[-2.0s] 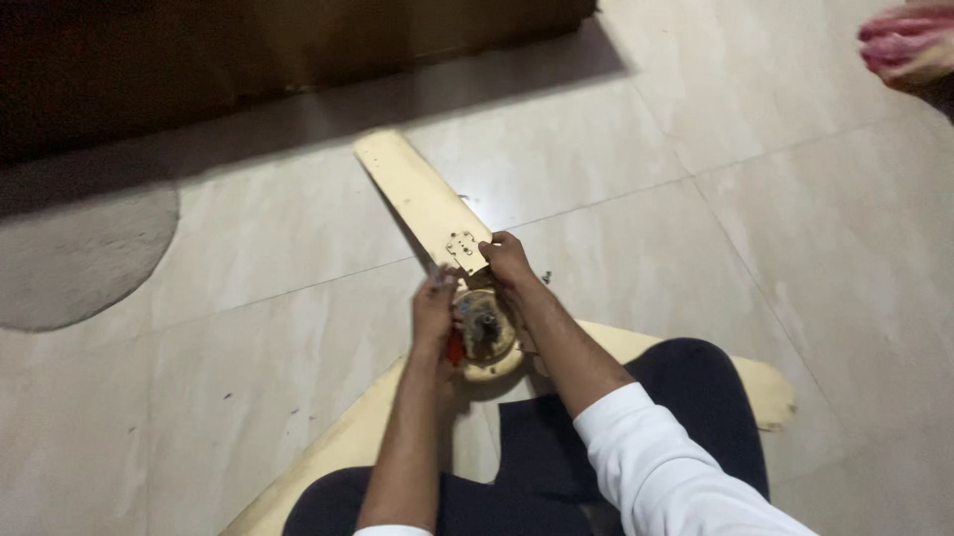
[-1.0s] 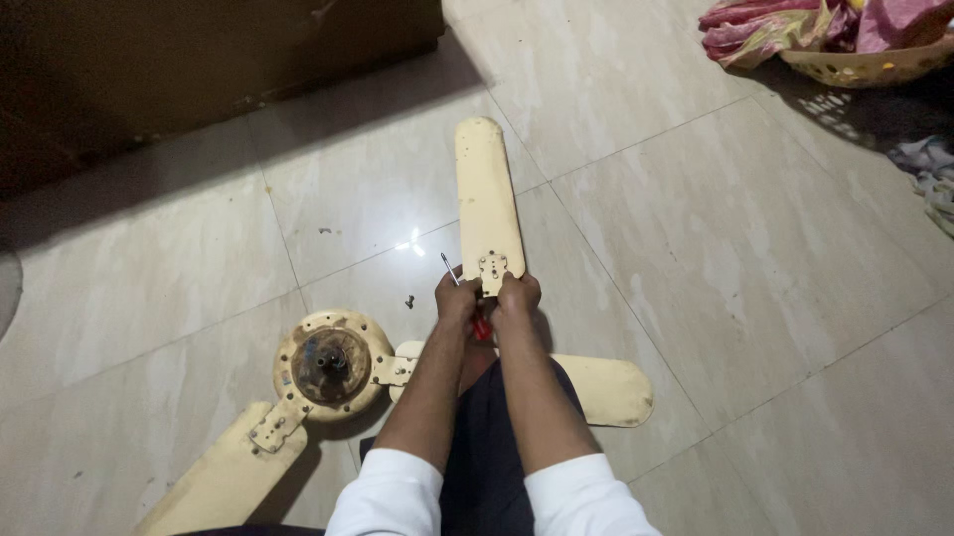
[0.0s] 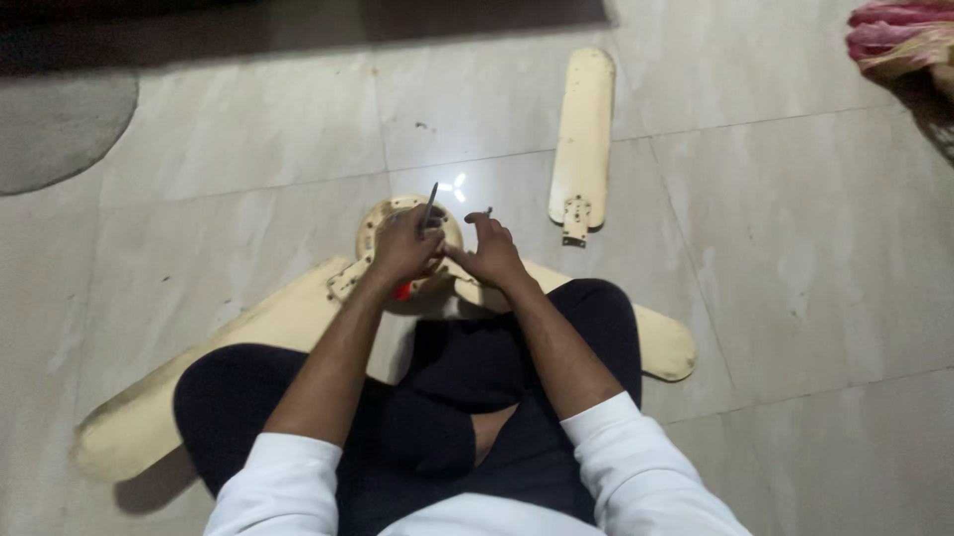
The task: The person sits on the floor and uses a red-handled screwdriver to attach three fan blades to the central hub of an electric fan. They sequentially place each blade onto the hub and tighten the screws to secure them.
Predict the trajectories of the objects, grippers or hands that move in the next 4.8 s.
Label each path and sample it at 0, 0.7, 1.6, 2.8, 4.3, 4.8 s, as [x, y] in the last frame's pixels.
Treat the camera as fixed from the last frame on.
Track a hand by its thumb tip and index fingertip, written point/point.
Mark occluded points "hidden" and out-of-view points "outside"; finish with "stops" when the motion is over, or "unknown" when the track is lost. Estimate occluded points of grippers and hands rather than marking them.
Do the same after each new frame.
cream fan blade: [589, 305] [583, 258] [536, 212] [487, 228] stops
round fan hub with attached blade: [408, 243] [381, 229] [341, 208] [333, 209] stops
red-handled screwdriver: [413, 261] [352, 217] [309, 198] [384, 180] [374, 185] [376, 184]
left hand: [438, 236]/[437, 217] [384, 247]/[366, 196] [345, 223]/[317, 176] [381, 207]/[389, 192] [380, 198]/[381, 187] [377, 206]/[373, 190]
right hand: [449, 252]/[471, 218] [417, 242]/[408, 207] [392, 232]/[377, 183] [391, 173]/[387, 152] [370, 178]/[366, 159] [369, 172]/[372, 166]

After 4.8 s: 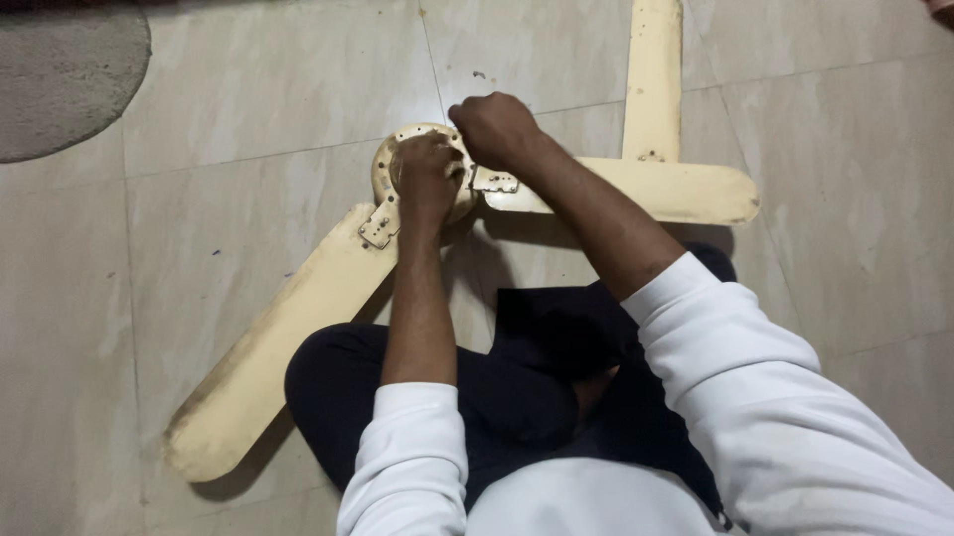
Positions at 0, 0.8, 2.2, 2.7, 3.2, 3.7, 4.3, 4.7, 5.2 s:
round fan hub with attached blade: [425, 174] [427, 175] [482, 155] stops
red-handled screwdriver: [468, 146] [446, 156] hidden [487, 161] [502, 160] [499, 161] [504, 173] stops
left hand: [459, 170]/[458, 153] [441, 184]/[412, 140] [499, 181]/[472, 129] [498, 163]/[489, 156] [501, 177]/[492, 157] [506, 173]/[510, 160] [508, 177]/[507, 157] [513, 178]/[506, 149] [506, 172]/[504, 162]
right hand: [462, 133]/[463, 126] [479, 158]/[488, 147] [506, 174]/[475, 160] [492, 154]/[508, 152] [499, 164]/[505, 152] [499, 154]/[514, 151] [512, 174]/[491, 166] [507, 171]/[499, 163] [499, 154]/[504, 146]

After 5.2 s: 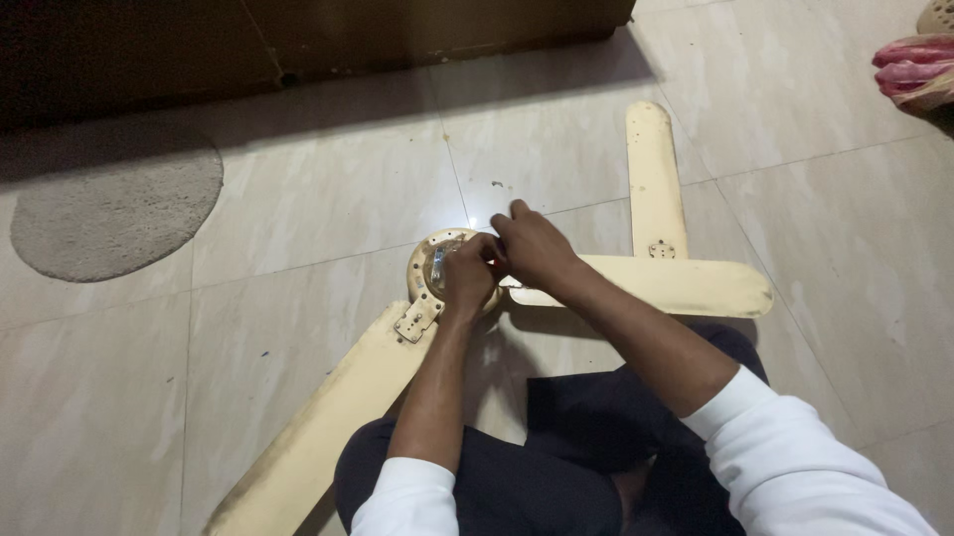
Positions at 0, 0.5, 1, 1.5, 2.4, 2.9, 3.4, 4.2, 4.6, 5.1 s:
red-handled screwdriver: [496, 261] [500, 252] [503, 244] [488, 247] [488, 235] [494, 239] [485, 237] [445, 227] [450, 226] [453, 232]
small dark screw: hidden hidden hidden hidden hidden hidden hidden [499, 264] [550, 226] [547, 240]
left hand: [505, 260]/[502, 251] [515, 260]/[511, 235] [510, 250]/[496, 214] [502, 250]/[492, 223] [502, 241]/[491, 224] [499, 255]/[487, 231] [508, 249]/[489, 221] [472, 206]/[456, 217] [477, 212]/[459, 215] [483, 223]/[463, 219]
right hand: [494, 246]/[499, 239] [503, 255]/[496, 252] [509, 241]/[492, 242] [494, 241]/[504, 243] [492, 236]/[492, 218] [488, 245]/[486, 229] [506, 232]/[491, 225] [499, 265]/[503, 262] [551, 232]/[552, 227] [547, 241]/[555, 237]

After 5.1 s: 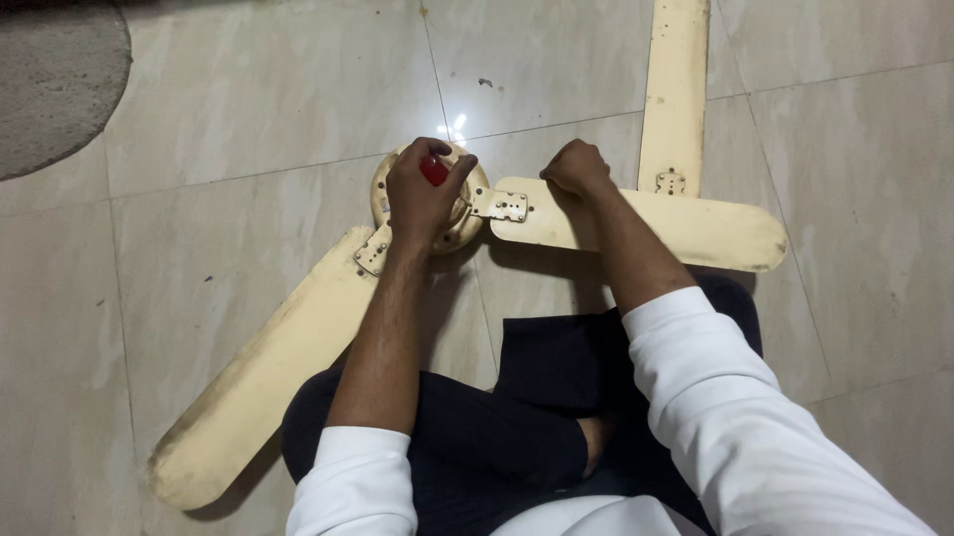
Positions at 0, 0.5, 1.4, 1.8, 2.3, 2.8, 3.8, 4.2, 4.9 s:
red-handled screwdriver: [435, 170] [455, 169] [498, 157] [497, 152] [499, 151] [493, 165] [496, 144] [502, 149] [493, 147]
left hand: [473, 161]/[448, 154] [496, 159]/[465, 151] [503, 168]/[512, 126] [496, 162]/[506, 119] [503, 161]/[505, 120] [487, 164]/[505, 127] [510, 144]/[489, 141] [503, 157]/[510, 108] [509, 149]/[501, 104]
right hand: [544, 177]/[553, 172] [476, 193]/[474, 177] [501, 183]/[489, 175] [497, 180]/[487, 174] [498, 183]/[487, 173] [494, 175]/[491, 173] [484, 169]/[498, 146] [493, 161]/[505, 113] [489, 156]/[504, 120]

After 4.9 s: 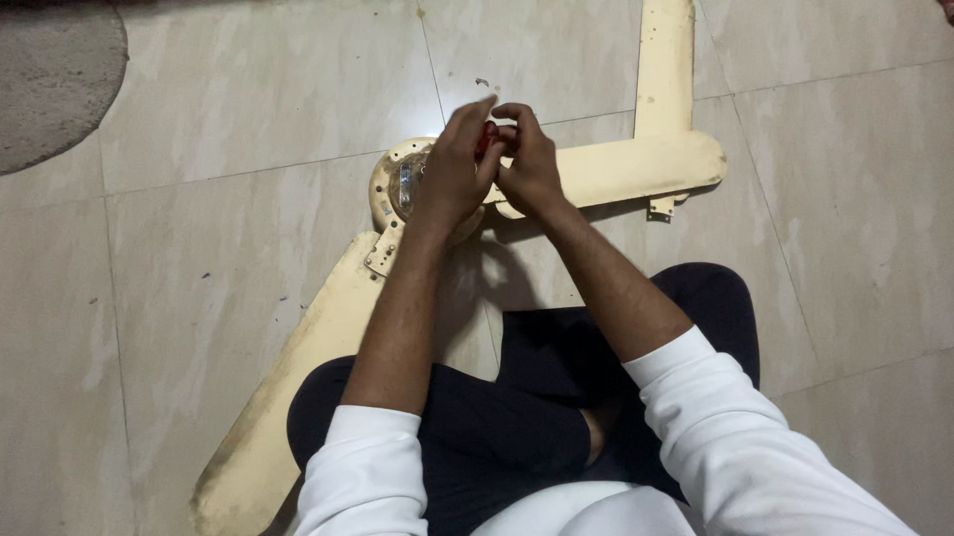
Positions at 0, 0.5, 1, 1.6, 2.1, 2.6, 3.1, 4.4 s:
red-handled screwdriver: [487, 141] [489, 159] [486, 154] [495, 154] [483, 152] [489, 149] [490, 139] [459, 150]
left hand: [503, 143]/[495, 99] [508, 168]/[480, 132] [510, 165]/[482, 132] [507, 164]/[495, 121] [518, 161]/[499, 118] [504, 156]/[479, 137] [489, 143]/[491, 102] [470, 110]/[439, 144]
right hand: [483, 151]/[497, 115] [485, 165]/[489, 146] [486, 167]/[494, 148] [488, 162]/[487, 140] [488, 160]/[493, 140] [477, 179]/[486, 129] [493, 152]/[491, 126] [487, 180]/[484, 178]

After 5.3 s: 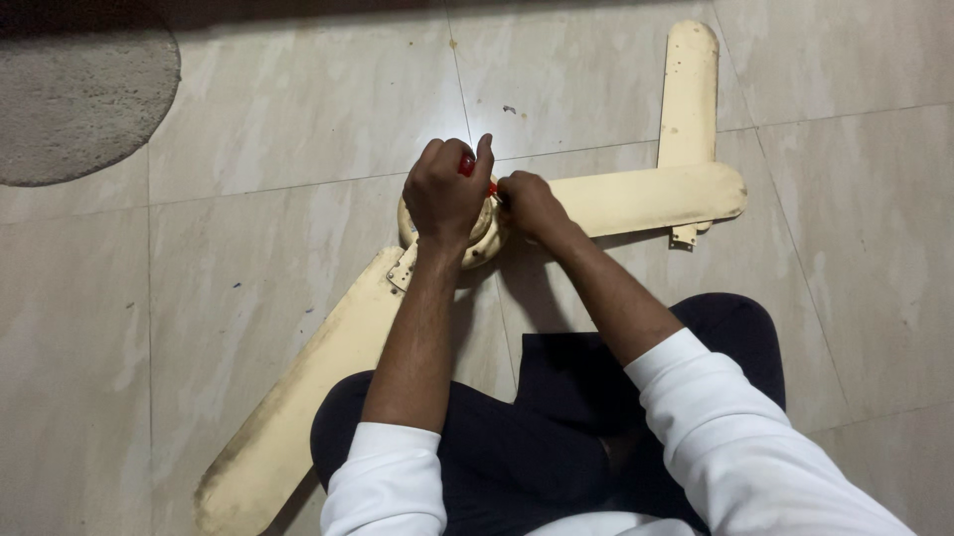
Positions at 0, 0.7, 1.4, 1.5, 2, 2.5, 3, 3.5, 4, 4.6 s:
cream fan blade: [626, 201] [626, 201] [629, 200] [628, 199] [669, 144] [700, 122] [681, 116] [699, 118] [694, 131] [694, 131]
red-handled screwdriver: [481, 177] [476, 180] [475, 181] [476, 184] [504, 248] [644, 248] [645, 241] [607, 267] [438, 190] [431, 168]
small dark screw: [501, 197] [535, 174] hidden hidden hidden [573, 197] stops
left hand: [486, 141]/[466, 169] [477, 142]/[464, 160] [471, 141]/[459, 159] [468, 145]/[457, 160] [538, 204]/[522, 193] [671, 226]/[625, 195] [669, 226]/[639, 202] [618, 227]/[610, 210] [443, 172]/[426, 147] [442, 160]/[428, 140]
right hand: [505, 206]/[504, 198] [537, 176]/[537, 172] [553, 222]/[545, 239] [550, 222]/[543, 225] [602, 210]/[600, 199] [700, 180]/[692, 176] [689, 197]/[703, 199] [705, 175]/[713, 178] [539, 215]/[532, 208] [437, 197]/[433, 184]

